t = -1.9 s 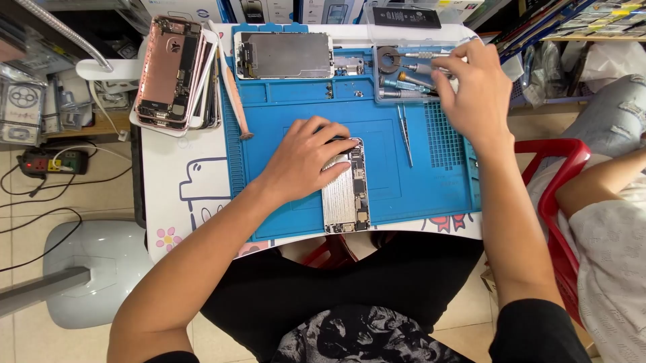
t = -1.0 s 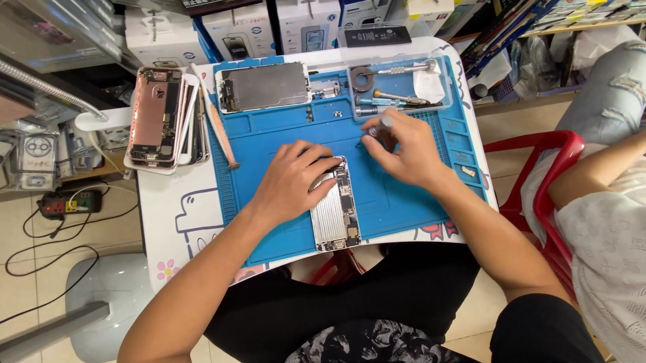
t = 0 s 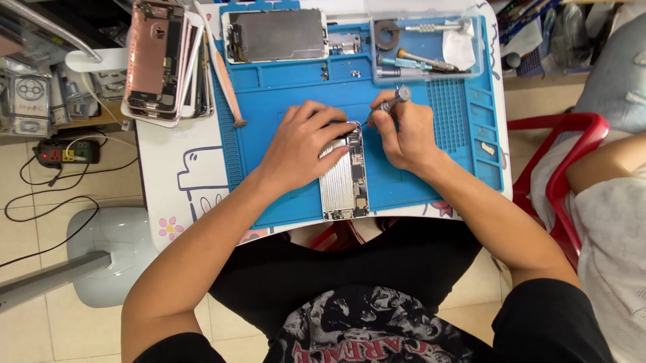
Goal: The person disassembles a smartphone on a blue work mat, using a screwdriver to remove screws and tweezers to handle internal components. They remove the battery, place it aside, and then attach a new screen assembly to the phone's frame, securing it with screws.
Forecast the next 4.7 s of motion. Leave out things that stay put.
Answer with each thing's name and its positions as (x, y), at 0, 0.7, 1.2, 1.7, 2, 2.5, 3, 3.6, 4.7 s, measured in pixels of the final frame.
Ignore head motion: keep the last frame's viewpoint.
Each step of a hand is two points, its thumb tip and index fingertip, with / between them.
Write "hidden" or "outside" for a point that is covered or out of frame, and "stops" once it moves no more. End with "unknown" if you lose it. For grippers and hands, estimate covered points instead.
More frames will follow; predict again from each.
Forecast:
gray precision screwdriver: (389, 104) (381, 107) (376, 112) (367, 108) (372, 102) (372, 108) (366, 113) (379, 106) (374, 102)
right hand: (379, 110)/(374, 104) (371, 112)/(370, 106) (365, 115)/(366, 106) (360, 108)/(368, 95) (367, 96)/(374, 92) (360, 107)/(374, 100) (367, 107)/(365, 103) (371, 106)/(384, 102) (370, 101)/(379, 94)

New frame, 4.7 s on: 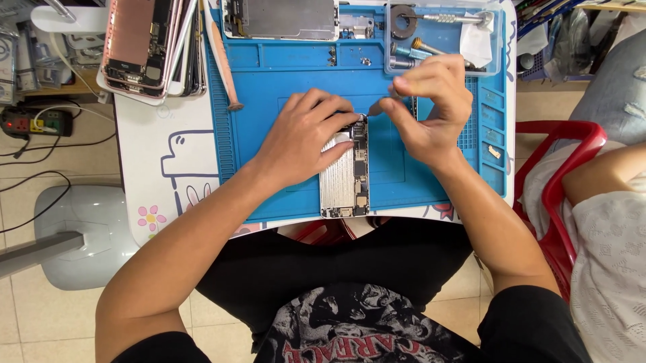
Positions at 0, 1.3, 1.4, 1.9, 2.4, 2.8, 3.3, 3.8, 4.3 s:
gray precision screwdriver: (390, 97) (381, 93) (388, 92) (378, 96) (375, 97) (373, 97) (406, 82) (396, 80) (391, 80)
right hand: (384, 95)/(396, 88) (364, 109)/(385, 72) (370, 107)/(400, 71) (364, 108)/(391, 77) (363, 109)/(387, 80) (362, 110)/(384, 80) (391, 80)/(407, 73) (391, 76)/(399, 74) (384, 78)/(390, 73)

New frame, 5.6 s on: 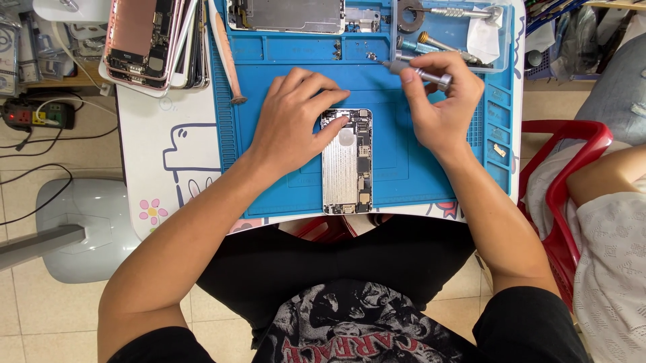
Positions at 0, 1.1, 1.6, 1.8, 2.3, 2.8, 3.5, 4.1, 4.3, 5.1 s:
opened silver phone chassis: (347, 161) (347, 161) (347, 161) (347, 161) (347, 161) (353, 165) (355, 152) (408, 123) (392, 125) (392, 125)
gray precision screwdriver: (415, 73) (462, 38) stops
curved metal tweezers: hidden (422, 111) (421, 89) (427, 94) (413, 105) (415, 90) (461, 75) (464, 78) (429, 81) (404, 67)
left hand: (347, 118)/(348, 93) (291, 358)/(326, 346) unknown
right hand: (409, 67)/(414, 67) (415, 88)/(427, 97) (421, 92)/(426, 91) (414, 95)/(421, 91) (394, 106)/(398, 99) (403, 87)/(400, 84) (445, 71)/(435, 74) (445, 70)/(436, 70) (413, 81)/(413, 73) (389, 64)/(388, 70)

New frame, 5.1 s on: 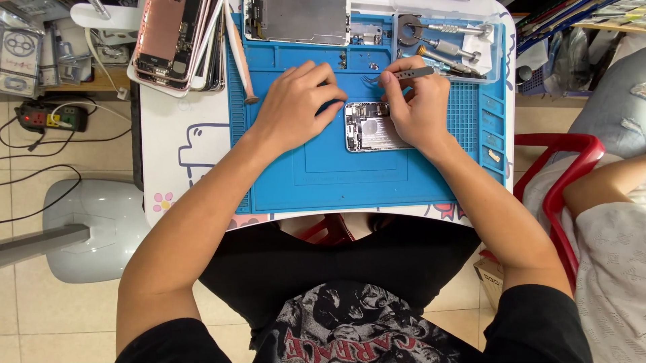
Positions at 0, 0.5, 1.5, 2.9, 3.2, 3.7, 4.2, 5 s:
curved metal tweezers: (400, 76) (394, 79) (402, 95) (395, 129) (395, 130) (397, 135) (402, 115) (386, 112)
left hand: (342, 103)/(342, 98) (342, 106)/(341, 100) (351, 106)/(346, 107) (343, 100)/(344, 107) (342, 101)/(345, 108) (345, 108)/(348, 112) (343, 111)/(348, 113) (338, 113)/(342, 115)
right hand: (386, 73)/(385, 78) (383, 76)/(381, 77) (382, 96)/(379, 100) (378, 118)/(371, 121) (379, 121)/(371, 124) (379, 123)/(372, 127) (379, 110)/(374, 111) (373, 114)/(368, 113)

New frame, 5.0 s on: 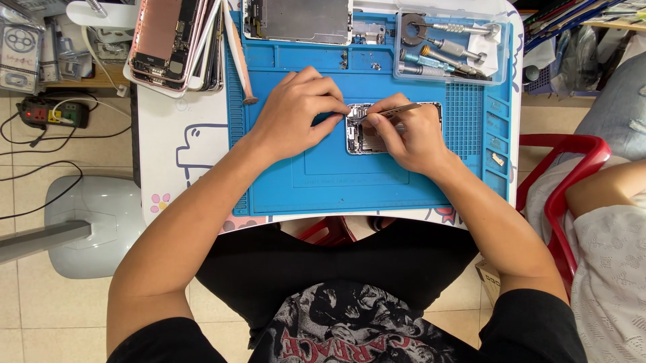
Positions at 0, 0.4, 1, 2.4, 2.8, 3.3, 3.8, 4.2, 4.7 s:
gray precision screwdriver: (456, 49) (456, 49) (456, 49) (456, 49) (456, 49) (456, 49) (458, 46) (485, 55) (410, 69)
curved metal tweezers: (388, 112) (385, 111) (386, 110) (405, 82) (396, 84) (401, 87) stops
right hand: (375, 113)/(370, 112) (372, 114)/(369, 116) (374, 113)/(368, 117) (408, 87)/(398, 73) (395, 85)/(401, 86) (414, 67)/(417, 63) (459, 48)/(461, 39) (469, 49)/(470, 47) (401, 70)/(402, 68)

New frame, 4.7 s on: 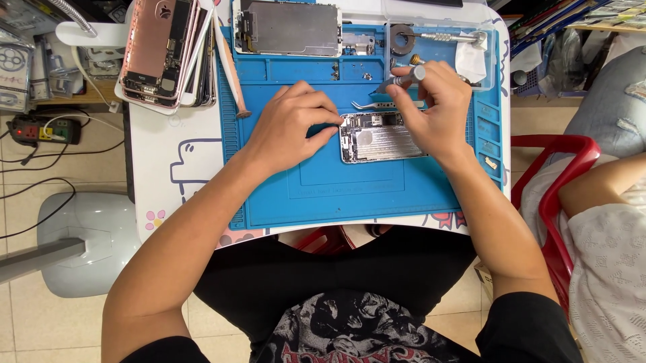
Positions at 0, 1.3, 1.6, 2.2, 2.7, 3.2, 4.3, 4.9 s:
gray precision screwdriver: (401, 82) (367, 116) (364, 118) (363, 115) (353, 113) (354, 117) (360, 120) (353, 120)
right hand: (392, 81)/(393, 79) (362, 121)/(359, 110) (359, 123)/(357, 110) (355, 119)/(358, 106) (359, 111)/(356, 99) (358, 111)/(361, 108) (354, 114)/(361, 114) (352, 118)/(354, 117)

